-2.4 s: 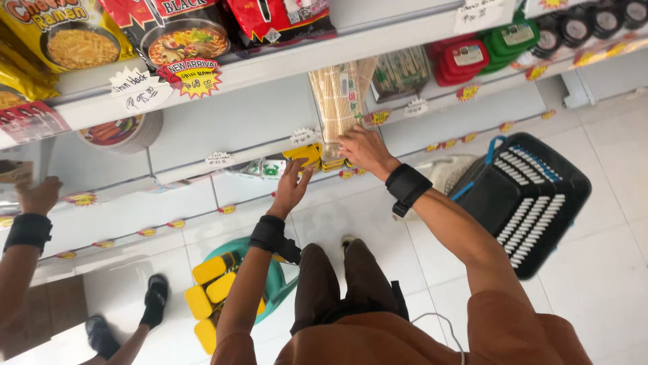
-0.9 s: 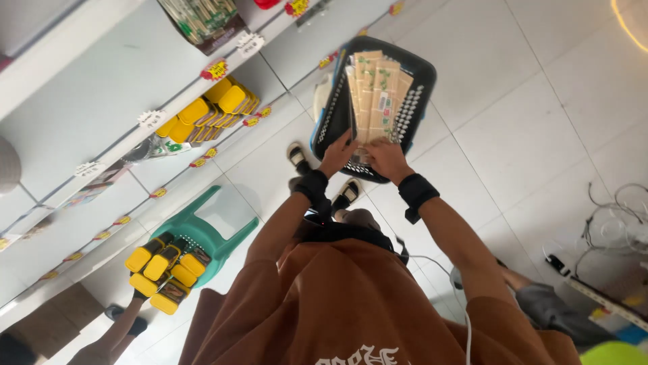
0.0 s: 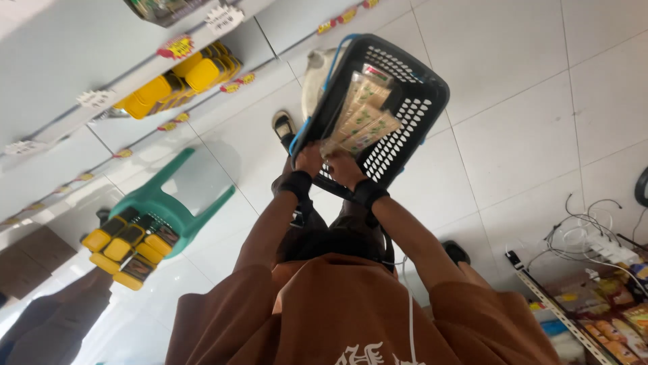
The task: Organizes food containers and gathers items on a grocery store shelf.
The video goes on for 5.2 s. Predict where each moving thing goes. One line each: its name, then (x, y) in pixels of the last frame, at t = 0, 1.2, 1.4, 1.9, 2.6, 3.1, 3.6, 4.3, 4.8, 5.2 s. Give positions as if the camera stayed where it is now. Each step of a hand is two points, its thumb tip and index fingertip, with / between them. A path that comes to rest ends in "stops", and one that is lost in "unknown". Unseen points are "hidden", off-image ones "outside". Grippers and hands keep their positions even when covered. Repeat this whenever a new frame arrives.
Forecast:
clear plastic tray: (349, 127) hidden hidden hidden (362, 140) (362, 140) (362, 140) (362, 140) (362, 140) (344, 142)
bundle of bamboo skewer packs: (361, 124) (360, 142) (370, 152) (415, 119) (385, 94) stops
red-labelled bamboo skewer pack: (373, 83) (377, 94) (377, 94) (377, 94) hidden hidden (369, 154) (366, 101) (360, 87) (360, 87)
left hand: (319, 152)/(320, 141) (351, 155)/(346, 130) (358, 164)/(355, 140) (403, 129)/(408, 93) (359, 111)/(366, 85) (347, 122)/(357, 101) (348, 164)/(350, 148) (349, 106)/(356, 93) (331, 159)/(324, 146) (329, 151)/(318, 136)
right hand: (329, 169)/(326, 156) (356, 155)/(366, 135) (364, 170)/(373, 148) (407, 134)/(425, 117) (398, 131)/(410, 124) (368, 143)/(364, 128) (390, 171)/(387, 161) (393, 117)/(392, 107) (372, 148)/(382, 134) (353, 148)/(372, 136)

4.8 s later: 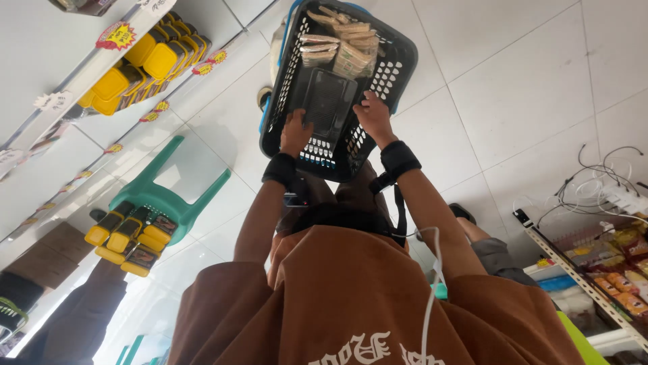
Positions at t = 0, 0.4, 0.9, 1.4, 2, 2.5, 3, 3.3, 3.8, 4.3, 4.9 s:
green-printed bamboo skewer pack: hidden hidden hidden (351, 71) (339, 106) (326, 106) (326, 103) (324, 99) (325, 98) (324, 95) (328, 82)
green-printed bamboo skewer pack: hidden hidden hidden (331, 73) (298, 93) (287, 101) (290, 99) (294, 104) (283, 104) (287, 99) (329, 97)
left hand: (312, 125)/(303, 111) (313, 116)/(300, 101) (314, 90)/(300, 71) (329, 85)/(329, 66) (292, 87)/(285, 81) (285, 101)/(280, 93) (286, 102)/(281, 95) (291, 108)/(285, 101) (278, 107)/(275, 103) (280, 105)/(277, 99) (324, 100)/(320, 89)
right hand: (354, 108)/(364, 91) (335, 110)/(356, 95) (369, 79)/(388, 57) (353, 77)/(357, 67) (350, 94)/(353, 86) (338, 85)/(344, 78) (338, 93)/(343, 88) (333, 89)/(339, 83) (332, 96)/(335, 95) (333, 87)/(334, 84) (353, 98)/(346, 69)

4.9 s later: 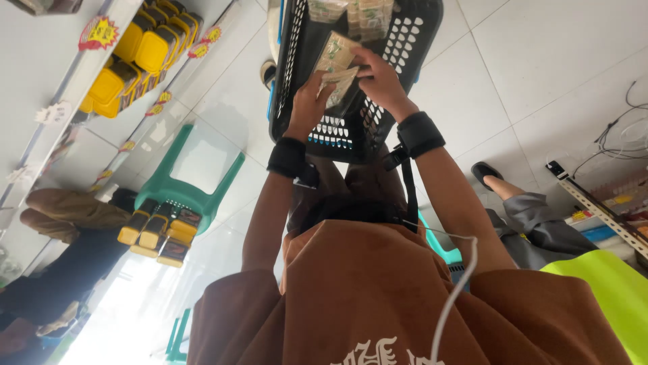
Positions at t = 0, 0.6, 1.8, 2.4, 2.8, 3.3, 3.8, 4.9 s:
green-printed bamboo skewer pack: (338, 81) (337, 80) (334, 75) (332, 68) (328, 70) (327, 72) stops
left hand: (334, 84)/(327, 72) (329, 90)/(323, 66) (318, 91)/(309, 62) (333, 96)/(331, 75) (325, 99)/(316, 80) (320, 112)/(312, 86) (327, 60)/(315, 39) (351, 27)/outside
right hand: (365, 77)/(354, 43) (352, 72)/(352, 61) (362, 70)/(362, 54) (360, 60)/(367, 47) (354, 55)/(353, 43) (356, 52)/(354, 42) (382, 20)/outside (377, 36)/(383, 19)

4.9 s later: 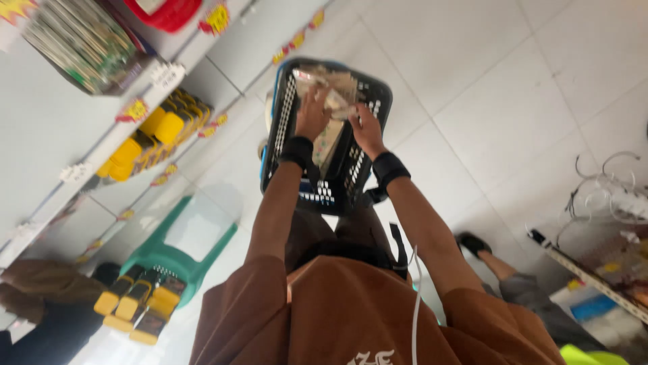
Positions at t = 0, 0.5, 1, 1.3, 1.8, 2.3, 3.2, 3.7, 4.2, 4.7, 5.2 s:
green-printed bamboo skewer pack: (344, 111) (357, 109) (348, 130) (354, 136) (339, 136) (334, 136) (322, 140) stops
clear-topped bamboo skewer pack: (316, 85) (305, 100) (309, 138) (313, 144) (309, 141) (313, 138) (309, 133) hidden hidden hidden hidden
green-printed bamboo skewer pack: hidden hidden hidden hidden hidden hidden hidden hidden (341, 113) (361, 137) (361, 139)
red-labelled bamboo skewer pack: hidden hidden hidden hidden hidden hidden hidden (306, 83) (312, 116) (316, 138) (317, 136)
left hand: (330, 108)/(328, 82) (299, 102)/(294, 92) (311, 132)/(311, 125) (312, 129)/(316, 120) (308, 124)/(316, 116) (306, 130)/(317, 114) (320, 155)/(323, 140) (314, 114)/(314, 88) (302, 116)/(311, 109) (300, 150)/(315, 143) (314, 141)/(325, 123)
right hand: (349, 114)/(354, 103) (380, 101)/(383, 90) (370, 127)/(374, 116) (377, 134)/(381, 123) (358, 134)/(361, 124) (352, 132)/(354, 124) (338, 136)/(346, 122) (348, 103)/(349, 81) (349, 118)/(348, 111) (382, 149)/(382, 142) (378, 149)/(380, 143)

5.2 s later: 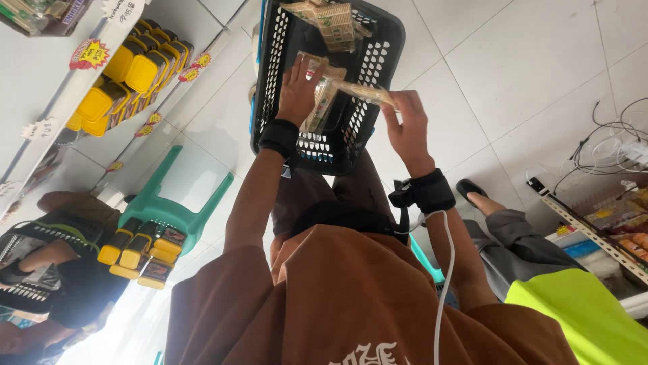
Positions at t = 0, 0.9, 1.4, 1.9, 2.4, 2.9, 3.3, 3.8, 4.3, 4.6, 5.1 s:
green-printed bamboo skewer pack: (364, 93) (334, 94) (323, 96) (322, 98) (319, 98) (322, 97) (322, 97) (322, 97) (322, 97) (322, 97) hidden
green-printed bamboo skewer pack: hidden hidden hidden hidden hidden hidden (347, 57) (388, 54) (372, 76) (355, 89) (340, 95)
green-printed bamboo skewer pack: hidden hidden hidden hidden hidden hidden (316, 48) (313, 59) (298, 102) (302, 101) (310, 87)
left hand: (309, 88)/(322, 67) (311, 108)/(301, 88) (291, 110)/(293, 100) (314, 122)/(305, 103) (312, 121)/(303, 106) (311, 39)/(302, 4) (302, 52)/(297, 38) (281, 62)/(294, 54) (272, 94)/(291, 88) (297, 80)/(313, 78) (316, 95)/(315, 59)
right hand: (383, 104)/(387, 97) (349, 95)/(351, 84) (342, 90)/(343, 77) (335, 82)/(337, 72) (334, 82)/(330, 66) (344, 39)/(334, 2) (353, 61)/(351, 52) (409, 65)/(415, 60) (393, 89)/(395, 80) (372, 99)/(376, 90) (357, 88)/(360, 80)

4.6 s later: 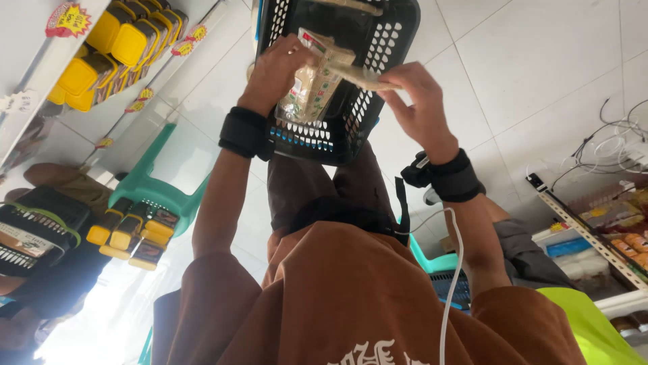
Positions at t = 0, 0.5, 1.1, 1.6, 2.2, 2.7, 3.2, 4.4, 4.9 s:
green-printed bamboo skewer pack: (361, 78) (344, 83) (333, 94) (334, 88) (331, 85) (328, 84) (326, 76) stops
green-printed bamboo skewer pack: (302, 86) (311, 70) (316, 67) (315, 64) (315, 63) (314, 64) (314, 60) hidden hidden
left hand: (298, 63)/(315, 62) (317, 79)/(318, 40) (322, 85)/(302, 41) (334, 105)/(307, 59) (328, 99)/(308, 57) (334, 105)/(304, 58) (324, 93)/(299, 55) (324, 96)/(310, 62) (317, 94)/(313, 69)
right hand: (379, 90)/(384, 81) (363, 76)/(366, 67) (354, 75)/(354, 61) (353, 73)/(359, 61) (342, 78)/(368, 53) (334, 103)/(344, 76) (321, 110)/(332, 101) (329, 78)/(342, 38) (334, 81)/(343, 49)

